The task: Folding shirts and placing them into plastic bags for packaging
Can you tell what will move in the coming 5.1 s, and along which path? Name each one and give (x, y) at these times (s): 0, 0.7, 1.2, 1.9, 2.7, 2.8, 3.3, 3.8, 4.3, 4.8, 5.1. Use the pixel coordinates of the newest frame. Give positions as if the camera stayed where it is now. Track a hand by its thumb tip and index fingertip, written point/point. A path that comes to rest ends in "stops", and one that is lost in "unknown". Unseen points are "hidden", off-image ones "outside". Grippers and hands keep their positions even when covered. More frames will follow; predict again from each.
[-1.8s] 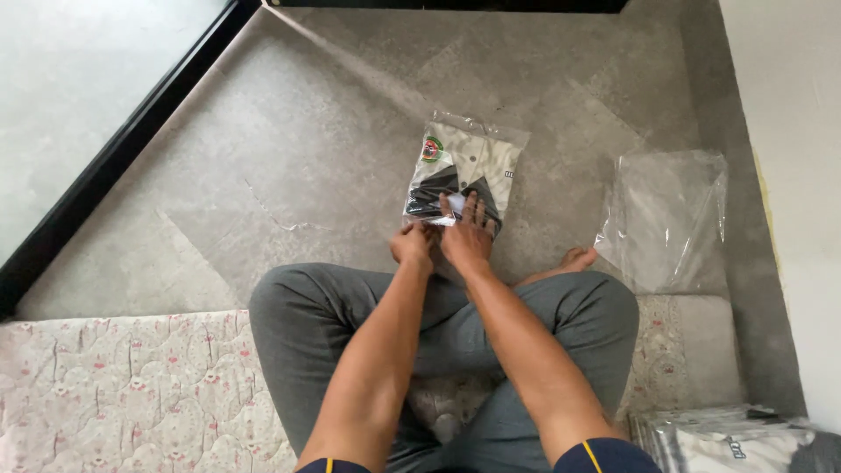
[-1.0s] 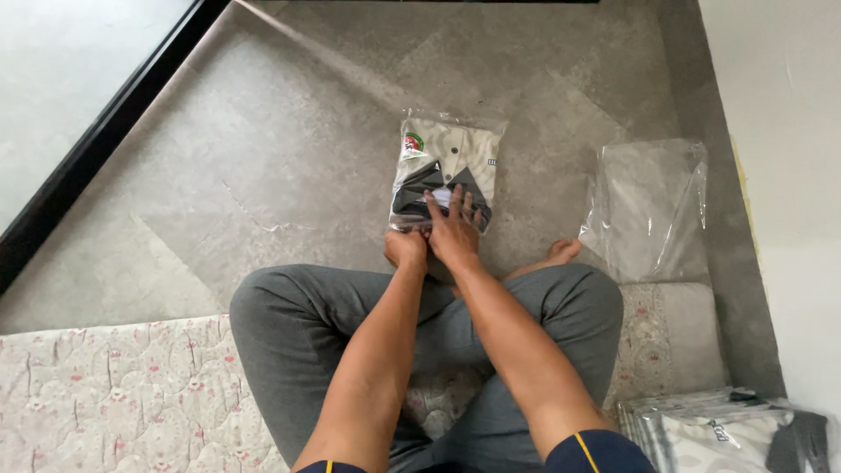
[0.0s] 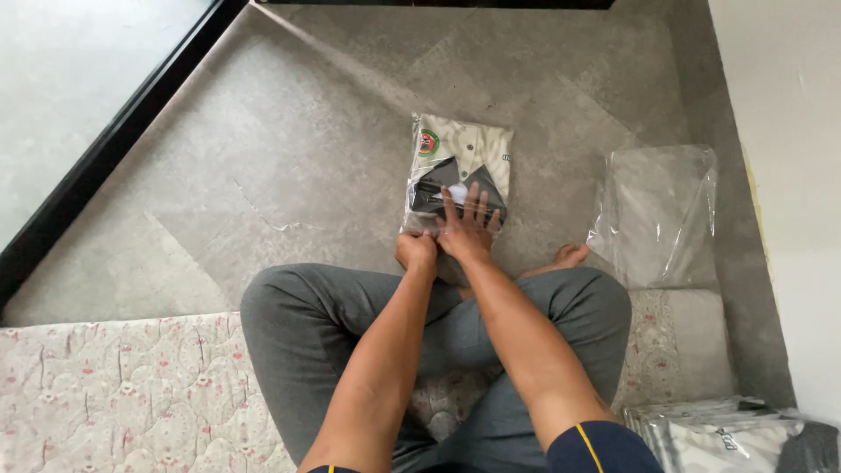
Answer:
folded polo shirt in clear plastic bag: (459, 175) (459, 176) (461, 176) (461, 177) (460, 174) (459, 176) (457, 183) (458, 184) (454, 187) (451, 188) (447, 192)
left hand: (428, 233)/(423, 236) (425, 235)/(423, 235) (407, 231)/(406, 230) (406, 235)/(402, 232) (410, 222)/(400, 219) (405, 224)/(403, 222) (414, 224)/(406, 221) (421, 212)/(418, 202) (415, 201)/(410, 198) (418, 197)/(396, 186) (416, 194)/(409, 192)
right hand: (437, 222)/(445, 188) (432, 229)/(432, 196) (432, 226)/(433, 199) (431, 225)/(435, 196) (427, 235)/(434, 198) (429, 240)/(433, 204) (431, 257)/(434, 215) (436, 255)/(431, 202) (425, 272)/(427, 218) (421, 275)/(423, 226) (422, 274)/(419, 232)

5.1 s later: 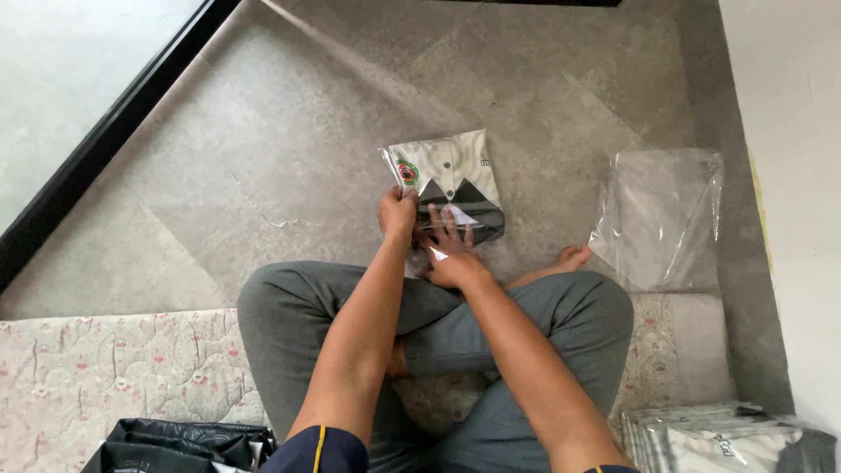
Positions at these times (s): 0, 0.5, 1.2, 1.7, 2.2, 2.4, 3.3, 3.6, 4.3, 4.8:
folded polo shirt in clear plastic bag: (445, 191) (443, 192) (439, 197) (436, 196) (440, 196) (439, 197) (437, 195) (435, 193) (428, 210) (430, 192)
left hand: (414, 192)/(407, 190) (414, 185)/(395, 184) (401, 205)/(386, 180) (440, 200)/(425, 189) (409, 190)/(388, 192) (405, 192)/(395, 189) (391, 174)/(367, 174) (394, 191)/(367, 175) (393, 232)/(376, 214) (377, 242)/(360, 214)
right hand: (419, 274)/(416, 231) (420, 243)/(458, 205) (424, 271)/(417, 248) (411, 268)/(419, 241) (415, 274)/(412, 230) (415, 272)/(410, 232) (417, 282)/(429, 252) (486, 197)/(493, 202) (478, 214)/(478, 217) (469, 253)/(479, 226)

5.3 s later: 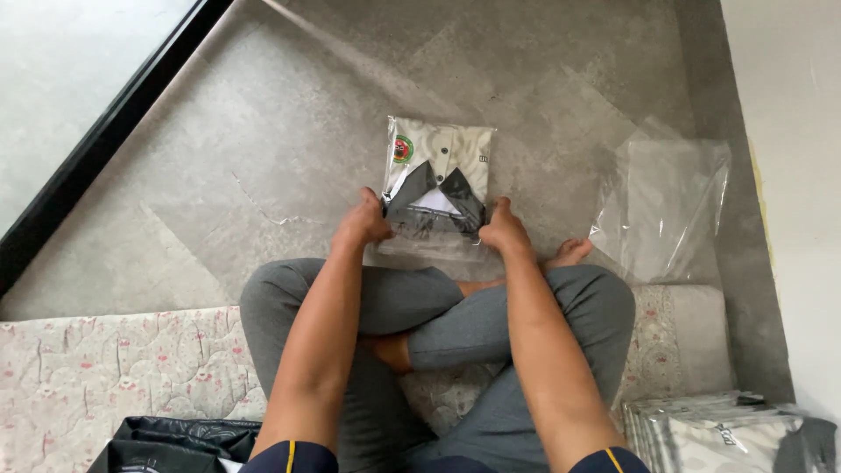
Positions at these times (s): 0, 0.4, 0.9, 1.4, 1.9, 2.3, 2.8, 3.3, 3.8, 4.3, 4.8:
left hand: (393, 237)/(369, 206) (403, 197)/(380, 189) (406, 191)/(387, 183) (411, 172)/(395, 171) (415, 174)/(400, 144) (482, 197)/(476, 164) (490, 180)/(480, 139) (497, 161)/(476, 124) (465, 189)/(446, 139) (424, 157)/(415, 130) (401, 219)/(370, 190)
right hand: (486, 235)/(499, 203) (438, 231)/(453, 193) (414, 251)/(410, 208) (407, 258)/(404, 214) (424, 207)/(440, 176) (432, 216)/(455, 181) (439, 207)/(461, 182) (437, 208)/(461, 180) (433, 209)/(458, 175) (421, 209)/(451, 173) (419, 212)/(449, 181)

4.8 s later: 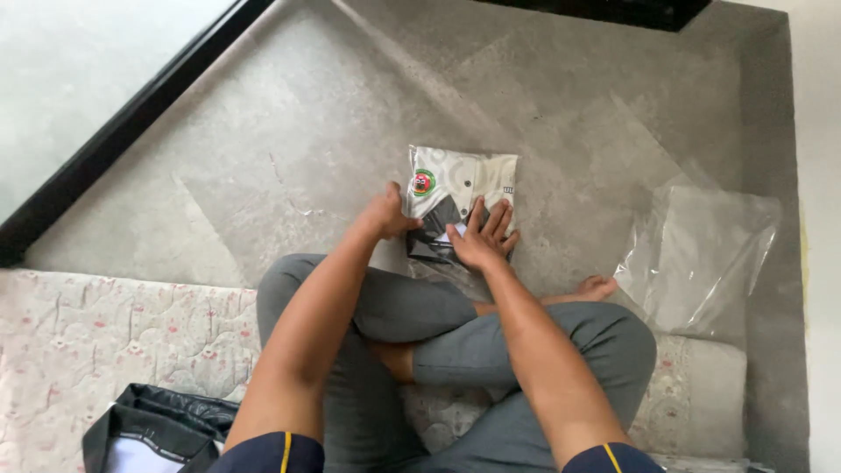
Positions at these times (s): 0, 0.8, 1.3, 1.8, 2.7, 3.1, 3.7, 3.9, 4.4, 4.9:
folded polo shirt in clear plastic bag: (460, 208) (465, 194) (460, 196) (461, 192) (474, 185) (483, 172) (457, 172) (457, 179) (455, 186) (455, 188)
left hand: (426, 230)/(399, 196) (410, 226)/(389, 194) (410, 227)/(392, 195) (498, 219)/(488, 215) (506, 195)/(498, 182) (477, 166)/(480, 165) (410, 202)/(395, 193) (410, 216)/(391, 197) (404, 235)/(378, 200) (400, 237)/(405, 230)
right hand: (445, 226)/(480, 199) (512, 243)/(536, 220) (496, 242)/(516, 231) (495, 232)/(505, 229) (518, 223)/(517, 214) (494, 205)/(464, 214) (498, 198)/(516, 188) (501, 218)/(523, 206) (489, 240)/(517, 221) (505, 256)/(505, 239)

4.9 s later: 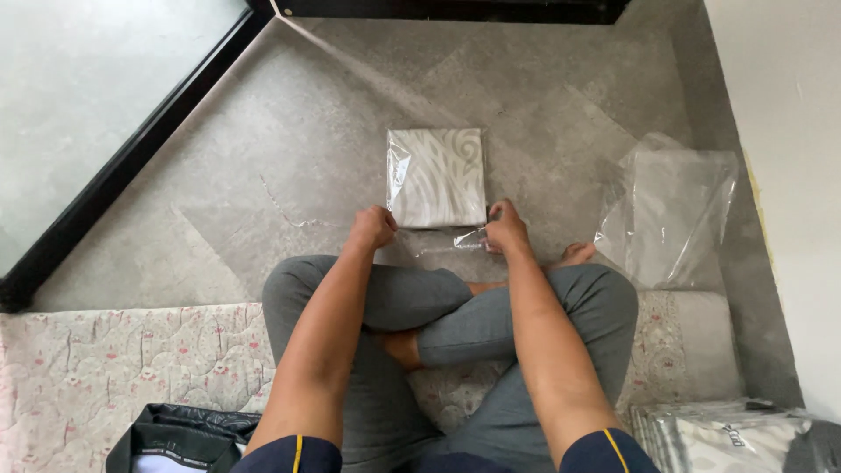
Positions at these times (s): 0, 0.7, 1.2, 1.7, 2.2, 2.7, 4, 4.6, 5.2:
left hand: (393, 236)/(397, 228) (393, 231)/(390, 229) (393, 222)/(392, 219) (391, 219)/(392, 217) (389, 213)/(390, 213) (391, 211)/(390, 208) (386, 211)/(384, 208) (387, 211)/(376, 204) (391, 213)/(397, 211)
right hand: (491, 231)/(488, 216) (482, 231)/(478, 224) (486, 219)/(486, 214) (486, 216)/(485, 213) (490, 214)/(488, 210) stops

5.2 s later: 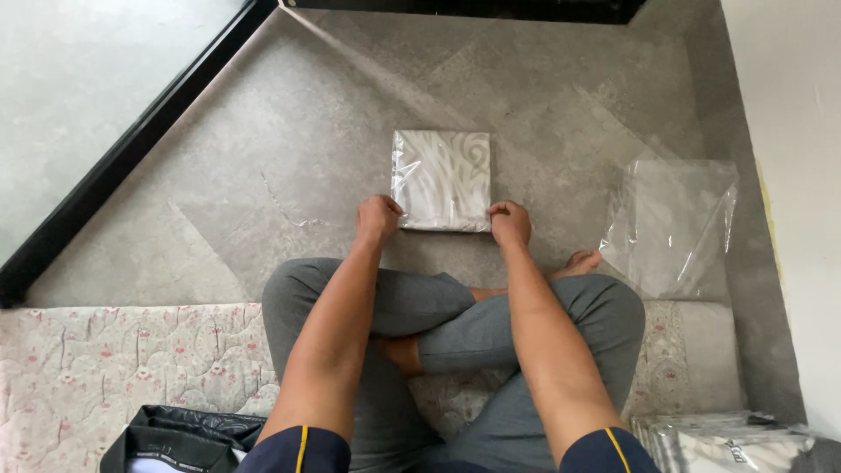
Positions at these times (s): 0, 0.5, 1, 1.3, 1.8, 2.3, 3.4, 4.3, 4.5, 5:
folded polo shirt in clear plastic bag: (442, 181) (442, 180) (441, 182) (441, 181) (442, 181) (445, 177) (441, 179) (448, 171) (449, 175) (461, 239)
left hand: (393, 213)/(400, 211) (412, 224)/(396, 210) (404, 204)/(396, 206) (401, 205)/(395, 209) (399, 201)/(391, 200) (403, 196)/(404, 195) (416, 229)/(415, 209) (406, 204)/(405, 191) (405, 197)/(401, 187) (406, 192)/(404, 192)
right hand: (495, 215)/(488, 212) (484, 210)/(489, 212) (483, 224)/(481, 217) (476, 229)/(489, 217) (489, 212)/(501, 206) (497, 209)/(493, 203) (485, 234)/(484, 206) (494, 206)/(496, 193) (497, 197)/(499, 189) (520, 196)/(517, 203)

